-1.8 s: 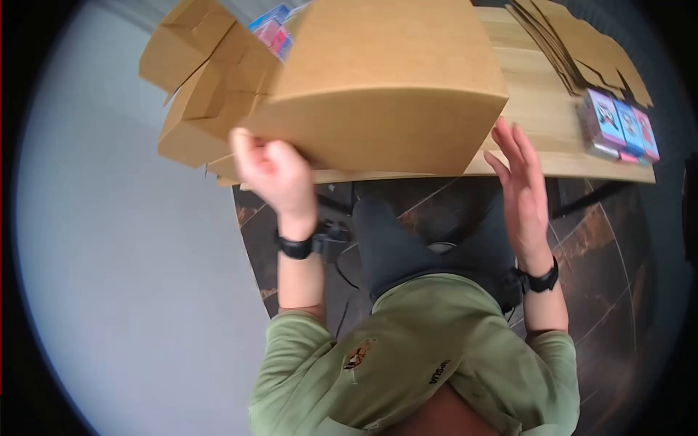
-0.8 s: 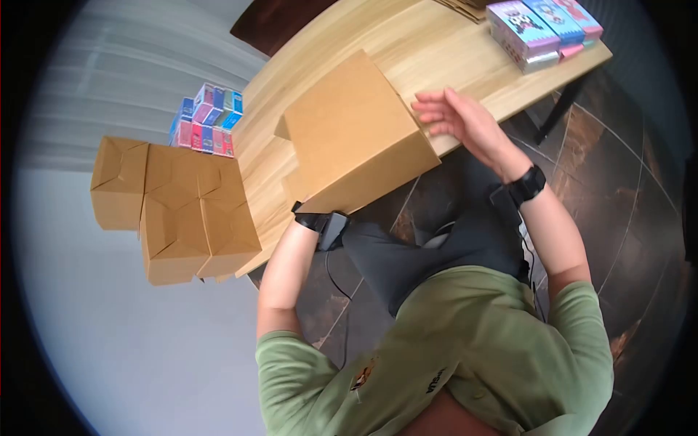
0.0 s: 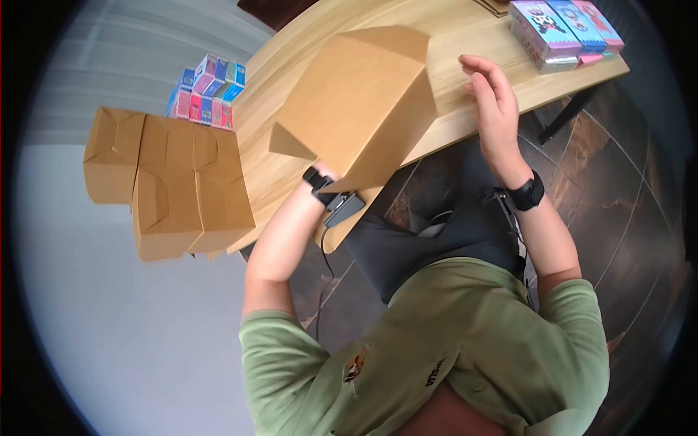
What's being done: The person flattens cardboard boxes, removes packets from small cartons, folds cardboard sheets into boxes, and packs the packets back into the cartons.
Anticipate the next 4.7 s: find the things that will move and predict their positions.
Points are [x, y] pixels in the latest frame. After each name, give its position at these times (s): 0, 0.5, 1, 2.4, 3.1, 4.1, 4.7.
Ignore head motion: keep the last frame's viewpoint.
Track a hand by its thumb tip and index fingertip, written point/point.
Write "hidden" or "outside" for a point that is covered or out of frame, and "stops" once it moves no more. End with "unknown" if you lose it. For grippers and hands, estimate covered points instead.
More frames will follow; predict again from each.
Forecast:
brown cardboard box: [354, 111] [352, 114] [361, 114] [369, 133] outside outside outside
left hand: [387, 141]/[386, 113] [368, 148]/[375, 116] [401, 121]/[397, 96] [356, 208]/[364, 183] [339, 170]/[331, 148] [240, 214]/[225, 199] [149, 258]/[141, 252]
right hand: [472, 75]/[463, 58] [383, 130]/[365, 97] [400, 142]/[387, 96] [432, 80]/[444, 91] outside [471, 69]/[463, 60] [459, 84]/[454, 85]

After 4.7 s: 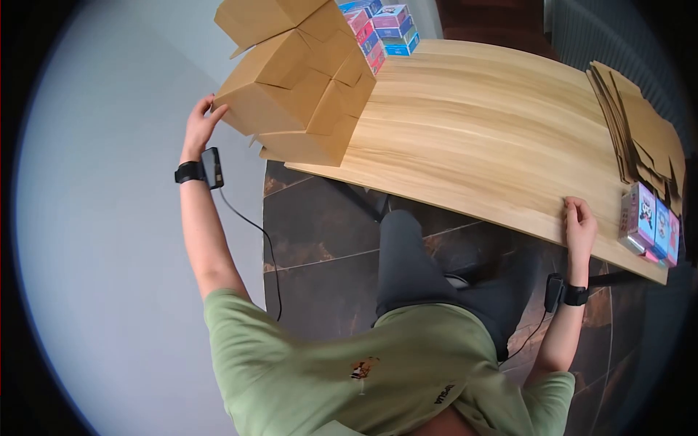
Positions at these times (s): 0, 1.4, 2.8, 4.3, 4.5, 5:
brown cardboard box: [275, 87] [498, 169] [512, 169] [631, 91] hidden [655, 125]
left hand: [223, 106]/[219, 95] [440, 137]/[451, 142] [506, 173]/[512, 168] [473, 193]/[479, 168] [476, 189]/[478, 164] [475, 186]/[476, 162]
right hand: [571, 203]/[567, 200] [568, 201]/[555, 185] [547, 223]/[551, 197] [658, 120]/[651, 120] [673, 122]/[671, 124] [662, 160]/[660, 165]

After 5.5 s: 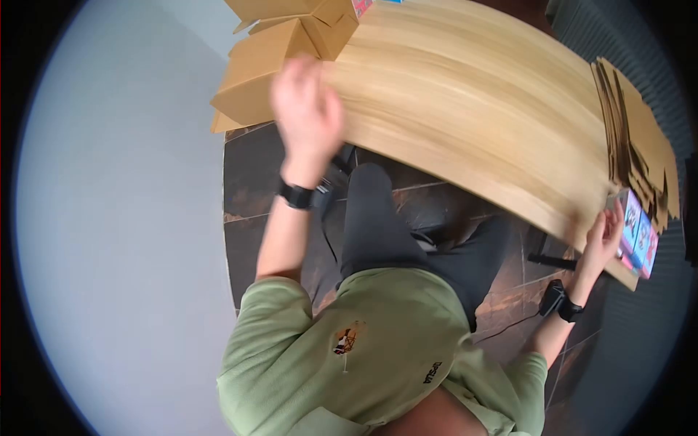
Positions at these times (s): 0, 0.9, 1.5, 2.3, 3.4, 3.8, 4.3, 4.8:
brown cardboard box: [262, 74] [471, 123] [505, 136] [510, 142] [492, 150] [524, 154] [622, 101] [649, 156]
left hand: [325, 88]/[328, 64] [484, 171]/[510, 149] [432, 82]/[441, 80] [504, 155]/[504, 151] [449, 201]/[478, 186] [458, 191]/[487, 182] [467, 144]/[471, 114] [470, 147]/[475, 119]
right hand: [602, 213]/[616, 199] [556, 206]/[560, 190] [572, 180]/[559, 166] [582, 185]/[576, 171] [552, 168]/[555, 174] [582, 163]/[573, 169] [664, 140]/[664, 132] [648, 179]/[647, 183]

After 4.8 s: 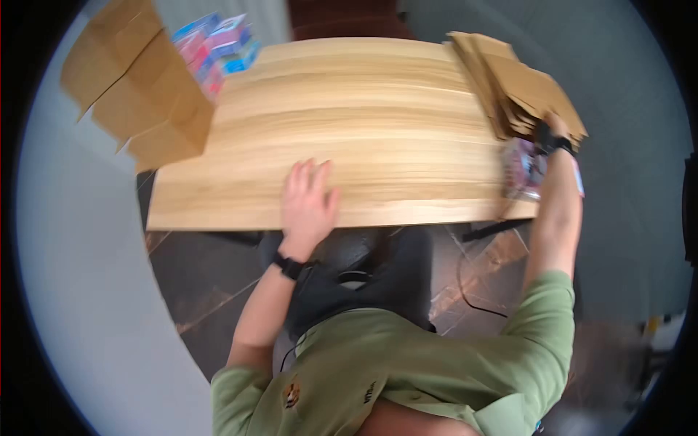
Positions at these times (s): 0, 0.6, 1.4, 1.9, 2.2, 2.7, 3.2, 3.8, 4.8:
brown cardboard box: [109, 49] [109, 49] [115, 44] [81, 64] [290, 172] [378, 164] [362, 172] [370, 168] [370, 172]
left hand: [333, 189]/[327, 163] [241, 161]/[234, 144] [66, 83]/[68, 88] unknown
right hand: [542, 112]/[542, 117] [440, 173]/[439, 158] [428, 179]/[425, 176] [428, 179]/[426, 175] [427, 183]/[424, 173] [428, 190]/[423, 177] [453, 163]/[436, 160] [472, 190]/[487, 167] [431, 170]/[425, 172]

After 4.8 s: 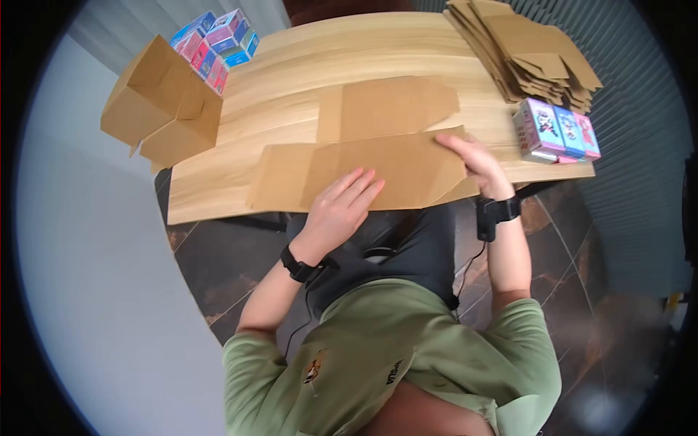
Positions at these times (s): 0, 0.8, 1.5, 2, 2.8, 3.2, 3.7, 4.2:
brown cardboard box: [376, 142] [540, 49] [536, 42] stops
brown cardboard box: [144, 93] [144, 93] [144, 93] [151, 96] [252, 122] [387, 139] [375, 137] [375, 135]
left hand: [358, 206]/[377, 180] [343, 167]/[339, 145] [138, 130]/[127, 120] [110, 128]/[101, 127] [230, 191]/[207, 186] [339, 192]/[331, 179] [362, 154]/[366, 143] [379, 157]/[383, 146]
right hand: [439, 135]/[434, 138] [557, 63]/[554, 68] [462, 142]/[456, 132] [421, 153]/[417, 149] [447, 136]/[434, 124] [463, 150]/[439, 137] [470, 123]/[439, 116] [471, 128]/[450, 122]

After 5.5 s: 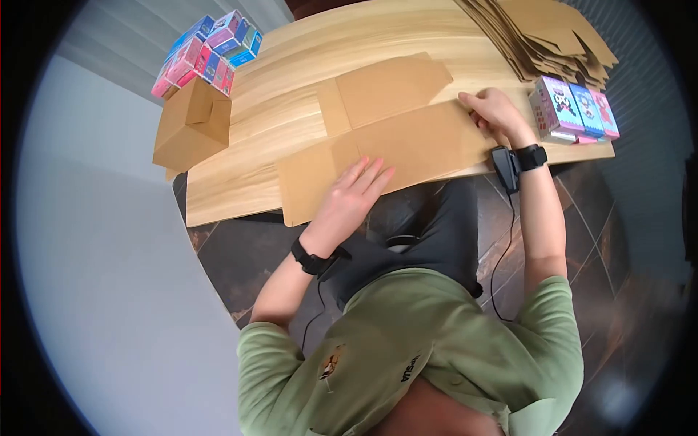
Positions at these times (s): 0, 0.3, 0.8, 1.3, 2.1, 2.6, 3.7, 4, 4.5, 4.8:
brown cardboard box: [382, 131] [386, 119] outside [547, 18] [569, 49] stops
brown cardboard box: [192, 125] [192, 125] [192, 125] [194, 126] [265, 117] [354, 131] [359, 121] [361, 112] [355, 137] [360, 139]
left hand: [368, 190]/[388, 169] [361, 189]/[379, 167] [281, 188]/[277, 164] [176, 137]/[163, 129] [262, 144]/[270, 107] [261, 121]/[266, 107] [368, 127]/[372, 117] [361, 120]/[366, 111] [359, 198]/[375, 167] [355, 201]/[373, 173]
right hand: [462, 97]/[476, 111] [451, 92]/[455, 106] [573, 14]/[570, 21] [579, 56]/[574, 65] [533, 116]/[524, 116] [441, 113]/[423, 110] [461, 132]/[479, 104] [396, 129]/[390, 94] [388, 146]/[394, 120] [439, 110]/[448, 128]

